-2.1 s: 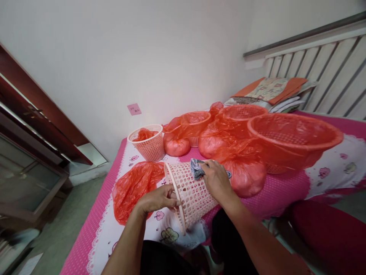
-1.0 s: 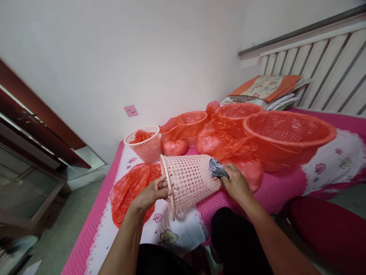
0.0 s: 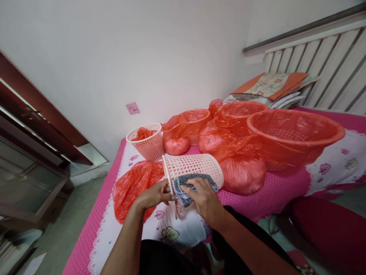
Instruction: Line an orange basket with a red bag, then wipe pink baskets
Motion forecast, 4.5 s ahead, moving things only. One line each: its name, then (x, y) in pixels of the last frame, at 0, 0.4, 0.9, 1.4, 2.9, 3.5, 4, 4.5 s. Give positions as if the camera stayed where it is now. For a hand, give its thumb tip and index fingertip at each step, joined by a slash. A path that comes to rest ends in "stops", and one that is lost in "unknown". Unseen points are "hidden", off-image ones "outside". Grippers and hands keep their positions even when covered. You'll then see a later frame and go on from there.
gray cleaning cloth: (190, 187) (187, 185) (185, 177) (198, 165) (205, 211) (250, 204) (269, 202) (248, 145)
left hand: (180, 200)/(178, 191) (180, 203)/(178, 193) (180, 204)/(174, 196) (180, 208)/(175, 200) (177, 199)/(173, 193) (169, 169)/(170, 176) (170, 166)/(173, 170) (170, 167)/(176, 169)
right hand: (191, 194)/(180, 187) (182, 190)/(174, 183) (180, 179)/(173, 173) (202, 165)/(194, 159) (216, 220)/(202, 212) (247, 191)/(238, 187) (264, 189)/(256, 179) (243, 134)/(239, 127)

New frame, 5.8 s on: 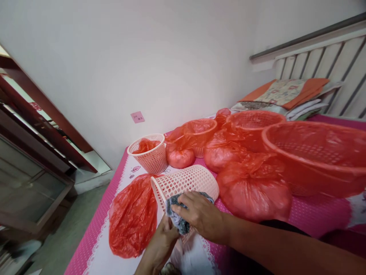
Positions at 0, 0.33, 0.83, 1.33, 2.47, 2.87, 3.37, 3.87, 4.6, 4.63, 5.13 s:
pink perforated plastic basket: (183, 195) (183, 195) (183, 202) (183, 199) (183, 192) (183, 192) (192, 193) (193, 196) (194, 202) (193, 200) (193, 195)
gray cleaning cloth: (183, 210) (179, 205) (191, 178) (218, 179) (215, 176) (198, 180) (186, 195) (185, 188) (186, 192) (185, 191) (183, 195)
left hand: (186, 225)/(184, 206) (187, 228)/(184, 200) (186, 229)/(183, 199) (183, 226)/(182, 204) (179, 221)/(178, 194) (179, 215)/(175, 192) (178, 213)/(174, 191) unknown
right hand: (180, 218)/(172, 211) (177, 208)/(169, 201) (197, 178)/(191, 176) (212, 174)/(211, 173) (213, 174)/(206, 173) (206, 179)/(197, 181) (184, 210)/(176, 205) (179, 199)/(173, 194) (188, 198)/(175, 190) (188, 199)/(175, 191) (185, 196)/(180, 193)

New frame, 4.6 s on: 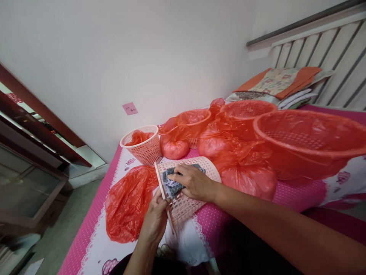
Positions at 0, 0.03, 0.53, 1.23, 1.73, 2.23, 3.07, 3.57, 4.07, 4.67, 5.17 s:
pink perforated plastic basket: (186, 189) (185, 188) (185, 182) (180, 183) (179, 182) (178, 183) (185, 183) stops
gray cleaning cloth: (178, 180) (178, 179) (176, 183) (209, 166) (214, 176) (208, 173) (209, 162) (212, 163) (198, 167) (175, 177) (173, 192)
left hand: (174, 196)/(173, 182) (174, 196)/(173, 182) (179, 199)/(174, 180) (177, 200)/(171, 182) (177, 203)/(172, 182) (177, 197)/(172, 185) (181, 199)/(176, 181) (179, 202)/(173, 180) (183, 206)/(176, 181) (181, 211)/(181, 184) (169, 201)/(174, 195)
right hand: (181, 185)/(168, 179) (181, 187)/(168, 180) (178, 184)/(173, 182) (206, 162)/(204, 159) (208, 170)/(207, 170) (205, 166)/(201, 166) (205, 161)/(204, 157) (208, 158)/(207, 157) (194, 164)/(193, 162) (181, 185)/(170, 180) (183, 198)/(171, 196)

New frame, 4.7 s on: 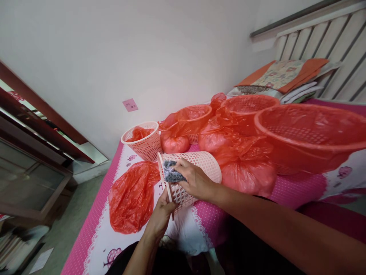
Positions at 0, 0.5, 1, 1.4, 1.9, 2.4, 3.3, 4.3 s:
pink perforated plastic basket: (188, 180) (186, 178) (185, 180) (186, 179) (174, 176) (182, 176) (182, 181) (183, 176)
gray cleaning cloth: (174, 172) (172, 186) (174, 202) (180, 207) (203, 183) (213, 156) (204, 164) (177, 186)
left hand: (181, 204)/(180, 178) (169, 195)/(174, 189) (170, 184)/(173, 185) (176, 185)/(175, 185) (173, 194)/(172, 188) (184, 198)/(184, 186) (191, 205)/(193, 184) (187, 202)/(189, 191)
right hand: (180, 179)/(170, 175) (182, 192)/(171, 190) (180, 204)/(175, 206) (184, 209)/(181, 212) (196, 179)/(194, 177) (209, 151)/(208, 147) (199, 160)/(196, 157) (184, 193)/(175, 190)

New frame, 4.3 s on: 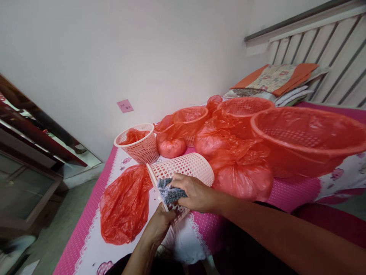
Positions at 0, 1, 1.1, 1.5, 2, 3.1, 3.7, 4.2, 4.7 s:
pink perforated plastic basket: (179, 183) (179, 188) (179, 189) (183, 189) (181, 190) (181, 188) (181, 188) (170, 182) (172, 185)
gray cleaning cloth: (172, 193) (220, 194) (225, 195) (214, 162) (207, 162) (169, 186) (174, 195) (189, 223) (219, 184)
left hand: (184, 211)/(186, 198) (171, 193)/(167, 188) (172, 195)/(169, 189) (175, 198)/(171, 189) (178, 201)/(174, 188) (177, 206)/(175, 191) (161, 176)/(163, 180) (157, 192)/(154, 185) (159, 200)/(157, 193)

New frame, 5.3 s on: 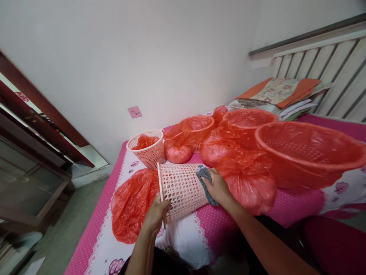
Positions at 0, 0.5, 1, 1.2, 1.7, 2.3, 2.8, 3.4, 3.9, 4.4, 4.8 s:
pink perforated plastic basket: hidden hidden (184, 187) (183, 188) (177, 195) (173, 200) (174, 204) (171, 203) (164, 198) (166, 194) (167, 190)
gray cleaning cloth: (207, 184) (174, 182) (186, 212) (208, 224) (243, 204) (211, 210) (198, 182) (209, 177) (213, 193) (210, 192) (211, 189)
right hand: (204, 176)/(202, 173) (180, 191)/(173, 187) (196, 220)/(184, 216) (211, 226)/(205, 214) (243, 194)/(238, 188) (216, 220)/(196, 207) (198, 188)/(189, 179) (202, 170)/(204, 172) (206, 181)/(205, 183) (211, 182)/(210, 182) (211, 181)/(211, 178)

